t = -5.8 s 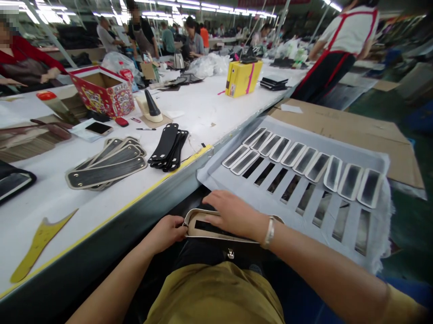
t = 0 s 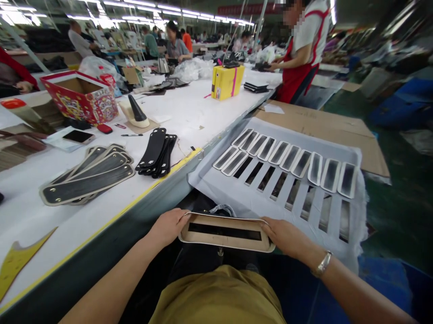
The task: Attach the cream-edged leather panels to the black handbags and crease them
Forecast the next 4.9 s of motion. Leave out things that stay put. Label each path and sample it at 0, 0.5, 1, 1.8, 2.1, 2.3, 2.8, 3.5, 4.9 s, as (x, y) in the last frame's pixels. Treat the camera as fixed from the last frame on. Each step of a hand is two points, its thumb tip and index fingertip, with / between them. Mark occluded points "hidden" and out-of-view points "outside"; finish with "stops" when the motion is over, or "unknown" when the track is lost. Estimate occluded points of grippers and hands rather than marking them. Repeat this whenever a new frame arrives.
left hand: (189, 215)/(191, 218) (193, 214)/(192, 224) (194, 215)/(191, 226) (194, 227)/(190, 231) (192, 229)/(187, 227) (189, 227)/(188, 223) (189, 228)/(189, 222) (191, 213)/(187, 225) (242, 251)/(253, 242)
right hand: (262, 225)/(258, 227) (259, 225)/(261, 236) (257, 225)/(259, 237) (258, 228)/(255, 232) (261, 222)/(258, 231) (259, 220)/(261, 234) (258, 221)/(263, 235) (256, 221)/(261, 234) (265, 240)/(277, 257)

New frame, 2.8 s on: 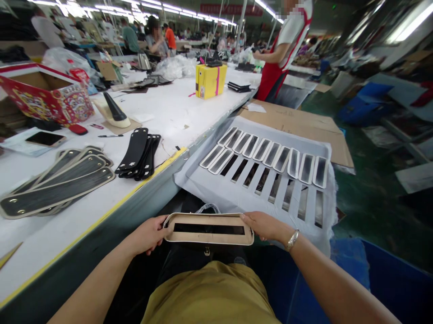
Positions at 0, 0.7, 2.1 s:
left hand: (175, 228)/(175, 223) (176, 213)/(173, 226) (227, 246)/(238, 236)
right hand: (241, 216)/(247, 229) (240, 216)/(245, 228) (248, 233)/(259, 248)

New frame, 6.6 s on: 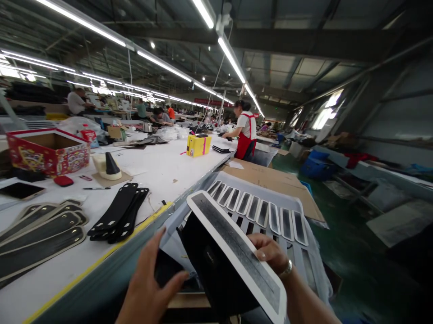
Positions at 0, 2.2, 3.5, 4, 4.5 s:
black handbag with cream lining: (213, 270) outside outside (139, 295) outside
cream-edged leather panel: (235, 247) (189, 293) outside (179, 319) (180, 308)
left hand: (181, 273)/(170, 234) outside/(156, 310) outside/(118, 318) outside/(134, 306) outside/(139, 311)
right hand: (256, 255)/(244, 256) (210, 322)/(205, 272) outside/(191, 296) unknown

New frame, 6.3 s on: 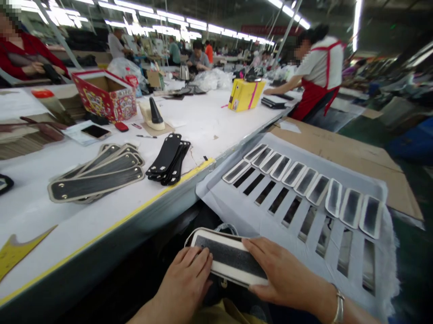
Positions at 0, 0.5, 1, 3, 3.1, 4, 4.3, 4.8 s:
black handbag with cream lining: (223, 277) (231, 279) (240, 282) (215, 253) (222, 280) (224, 284) (230, 283) (233, 280)
cream-edged leather panel: (231, 258) (233, 255) (235, 253) (219, 251) (230, 263) (227, 263) (230, 261) (231, 262)

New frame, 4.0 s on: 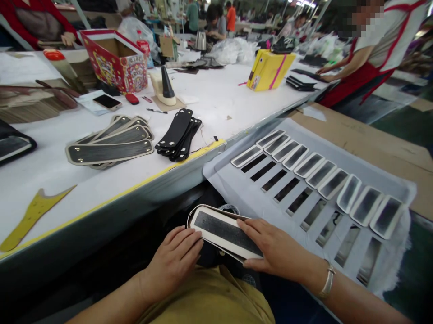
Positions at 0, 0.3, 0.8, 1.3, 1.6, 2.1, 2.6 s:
black handbag with cream lining: (223, 250) (229, 251) (232, 249) (230, 252) (230, 252) (233, 254) (235, 257)
cream-edged leather panel: (228, 234) (231, 233) (232, 234) (229, 235) (231, 236) (240, 239) (242, 240)
left hand: (197, 254)/(205, 246) (214, 258)/(220, 241) (228, 265)/(231, 234) (224, 256)/(229, 236) (225, 252)/(230, 233) (221, 257)/(227, 236) (219, 256)/(242, 239)
right hand: (249, 264)/(237, 224) (251, 258)/(236, 220) (246, 255)/(235, 221) (241, 252)/(234, 222) (240, 252)/(234, 222) (265, 264)/(259, 228) (273, 274)/(272, 235)

